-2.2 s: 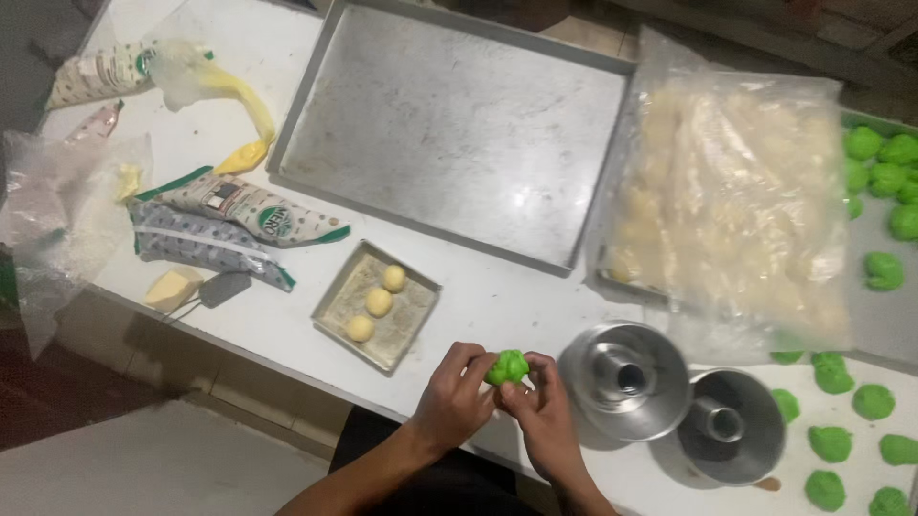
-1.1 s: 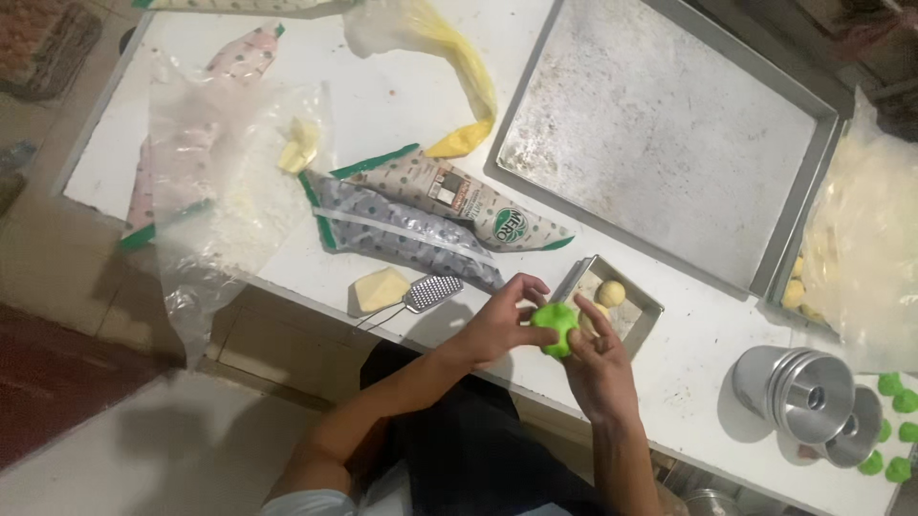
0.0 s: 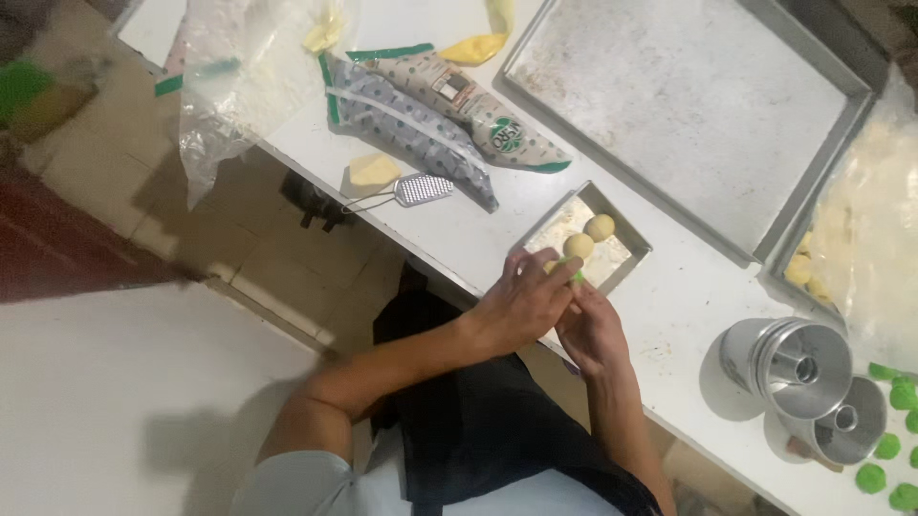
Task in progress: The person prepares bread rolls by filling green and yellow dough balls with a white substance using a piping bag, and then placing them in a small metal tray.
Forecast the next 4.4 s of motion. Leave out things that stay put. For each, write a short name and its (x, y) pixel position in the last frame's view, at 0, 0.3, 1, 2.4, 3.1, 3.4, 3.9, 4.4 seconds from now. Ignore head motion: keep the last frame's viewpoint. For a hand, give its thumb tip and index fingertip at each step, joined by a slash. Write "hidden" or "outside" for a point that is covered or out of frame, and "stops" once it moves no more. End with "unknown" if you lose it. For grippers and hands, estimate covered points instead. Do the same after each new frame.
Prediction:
green dough ball: (575, 277) (594, 326) (579, 379) (406, 160) (347, 71) outside outside outside
pink dotted piping bag: (204, 36) (204, 36) (204, 36) (204, 36) outside outside outside outside
left hand: (563, 295)/(562, 296) (591, 342)/(589, 303) (578, 367)/(574, 362) (307, 19)/(319, 17) outside outside outside (320, 6)/outside
right hand: (575, 275)/(553, 268) (585, 332)/(588, 313) (594, 383)/(578, 362) (418, 153)/(417, 151) (362, 62)/(356, 63) outside outside outside

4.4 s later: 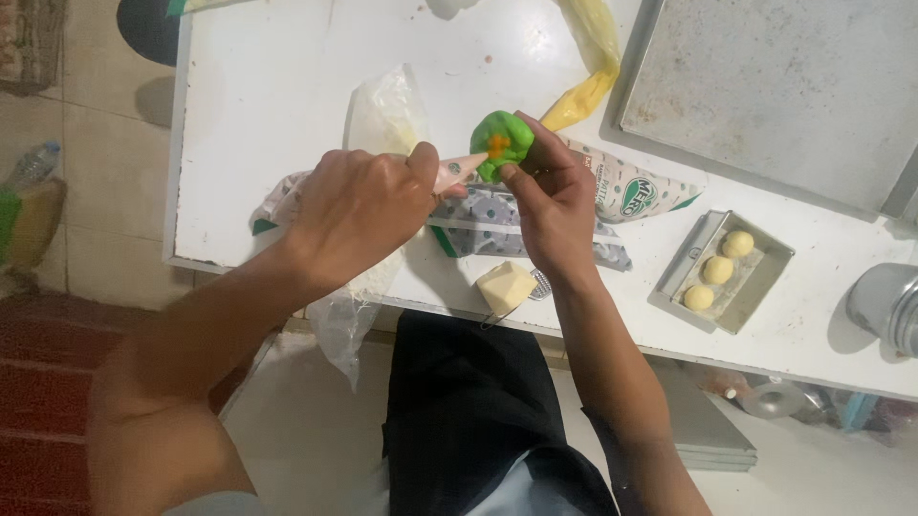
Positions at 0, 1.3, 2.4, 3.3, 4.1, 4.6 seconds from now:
green dough ball: (501, 145) (573, 245) (692, 438) (643, 495) outside outside
pink dotted piping bag: (351, 189) (294, 154) (409, 240) stops
left hand: (465, 197)/(413, 180) (417, 51)/(394, 15) (684, 419)/(678, 413) outside/(635, 492) outside outside
right hand: (502, 169)/(512, 119) (606, 264)/(588, 202) (717, 449)/(733, 406) (643, 499)/(682, 467) outside/(619, 512) outside

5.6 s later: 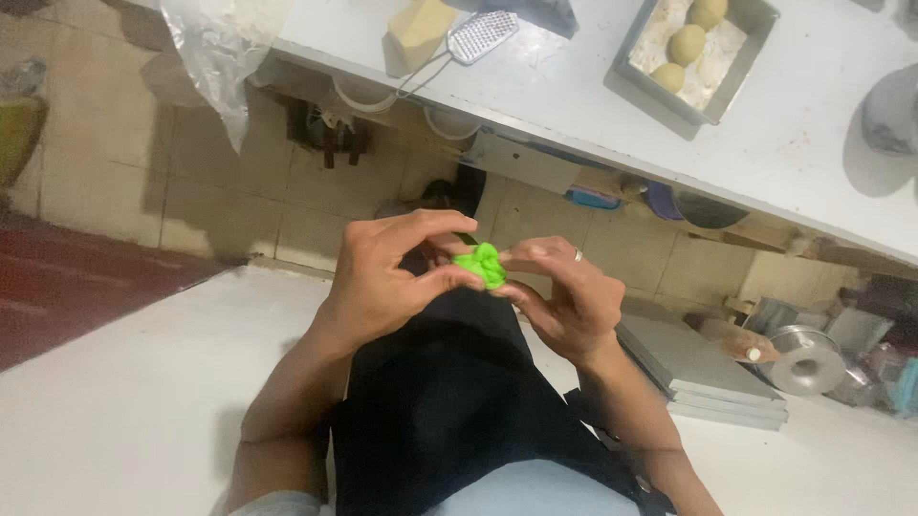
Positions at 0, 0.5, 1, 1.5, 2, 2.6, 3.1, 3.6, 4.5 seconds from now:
green dough ball: (482, 265) (501, 289) (555, 259) (585, 163) (652, 112) (694, 107) (622, 103) (742, 84) (701, 84)
left hand: (485, 273)/(479, 232) (519, 310)/(523, 277) (548, 273)/(547, 262) (584, 152)/(591, 144) (690, 90)/(693, 83) (752, 75)/(754, 80) (651, 73)/(659, 71) (789, 60)/(789, 69) (754, 43)/(754, 55)
right hand: (494, 289)/(526, 248) (512, 294)/(516, 274) (592, 272)/(548, 221) (630, 142)/(598, 98) (726, 81)/(658, 40) (765, 90)/(707, 29) (699, 59)/(640, 31) (818, 37)/(741, 12) (717, 66)/(674, 61)

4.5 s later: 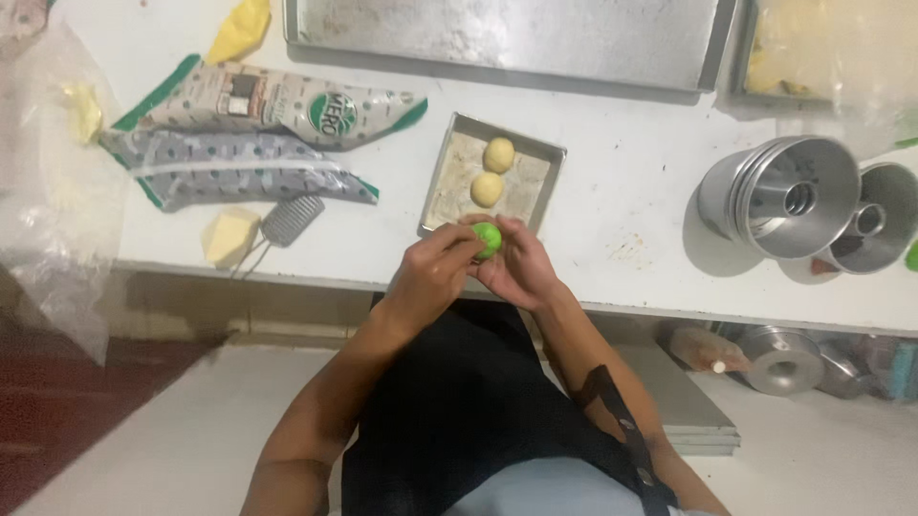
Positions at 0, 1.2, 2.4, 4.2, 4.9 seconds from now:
green dough ball: (485, 239) (474, 143) (454, 138) stops
green dough ball: hidden hidden hidden outside (378, 258)
left hand: (477, 245)/(486, 249) (328, 221)/(326, 212) (395, 202)/(386, 196) (580, 227)/(563, 166) (369, 292)/(363, 224)
right hand: (502, 217)/(463, 217) (469, 167)/(485, 124) (836, 112)/(857, 91) (894, 122)/(915, 84) (387, 273)/(414, 227)

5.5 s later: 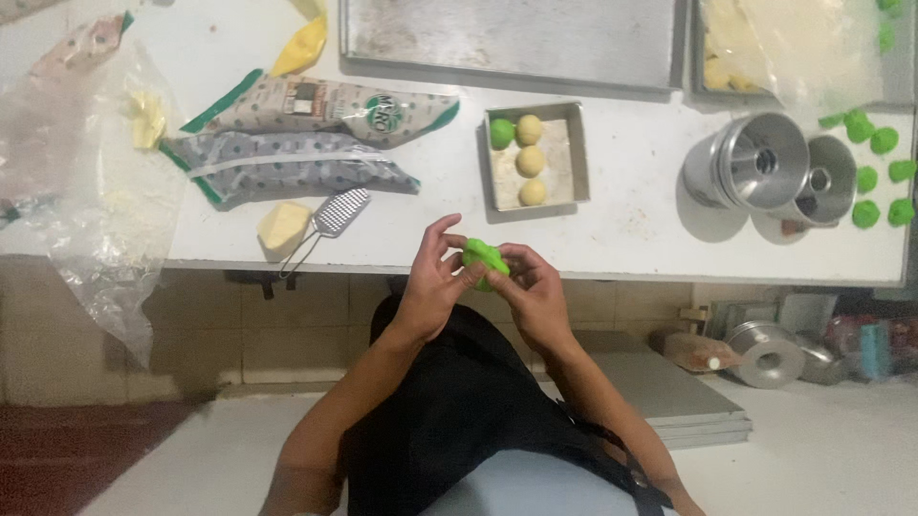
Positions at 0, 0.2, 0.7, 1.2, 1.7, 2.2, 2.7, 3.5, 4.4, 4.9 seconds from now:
green dough ball: (485, 262) (516, 303) (584, 386) (581, 367) (558, 283) (521, 212) (563, 182) (612, 203) (533, 266) (404, 308)
left hand: (487, 265)/(465, 223) (527, 304)/(521, 281) (589, 366)/(580, 381) (604, 378)/(589, 348) (554, 257)/(557, 262) (527, 188)/(519, 194) (565, 160)/(554, 157) (639, 201)/(617, 175) (523, 275)/(515, 267) (382, 315)/(376, 314)
right hand: (489, 274)/(497, 244) (526, 308)/(529, 275) (603, 376)/(605, 339) (577, 374)/(597, 332) (569, 290)/(570, 256) (523, 214)/(531, 188) (558, 208)/(551, 173) (611, 198)/(605, 182) (539, 262)/(528, 257) (416, 299)/(390, 292)

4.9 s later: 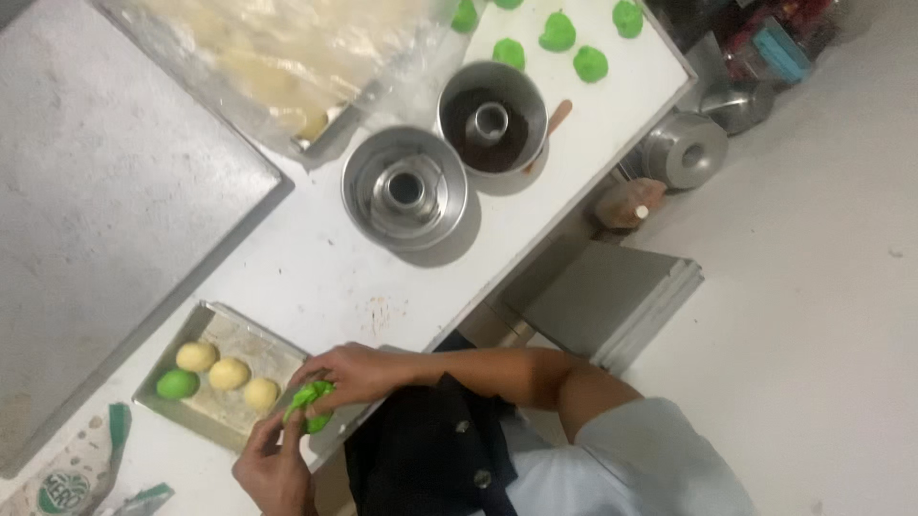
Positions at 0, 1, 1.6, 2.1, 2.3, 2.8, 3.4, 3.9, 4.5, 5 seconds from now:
green dough ball: (311, 404) (388, 271) (426, 263) (436, 280) (446, 288) (414, 281) (220, 194) (162, 180) (181, 176) (183, 173)
pink dotted piping bag: outside outside outside outside outside (41, 249) (6, 226) (50, 222) (40, 219) (40, 217)
left hand: (294, 409)/(291, 407) (274, 285)/(261, 261) (132, 342)/(97, 337) (302, 286)/(292, 262) (257, 257)/(246, 239) (132, 169)/(109, 171) (57, 189)/(59, 193) (154, 202)/(138, 213) (137, 193)/(138, 203) (134, 192)/(136, 201)
right hand: (306, 407)/(290, 395) (403, 272)/(402, 257) (428, 273)/(432, 253) (434, 286)/(444, 266) (446, 299)/(449, 281) (427, 278)/(420, 264) (237, 164)/(226, 175) (166, 155)/(162, 160) (183, 150)/(184, 159) (187, 144)/(185, 157)

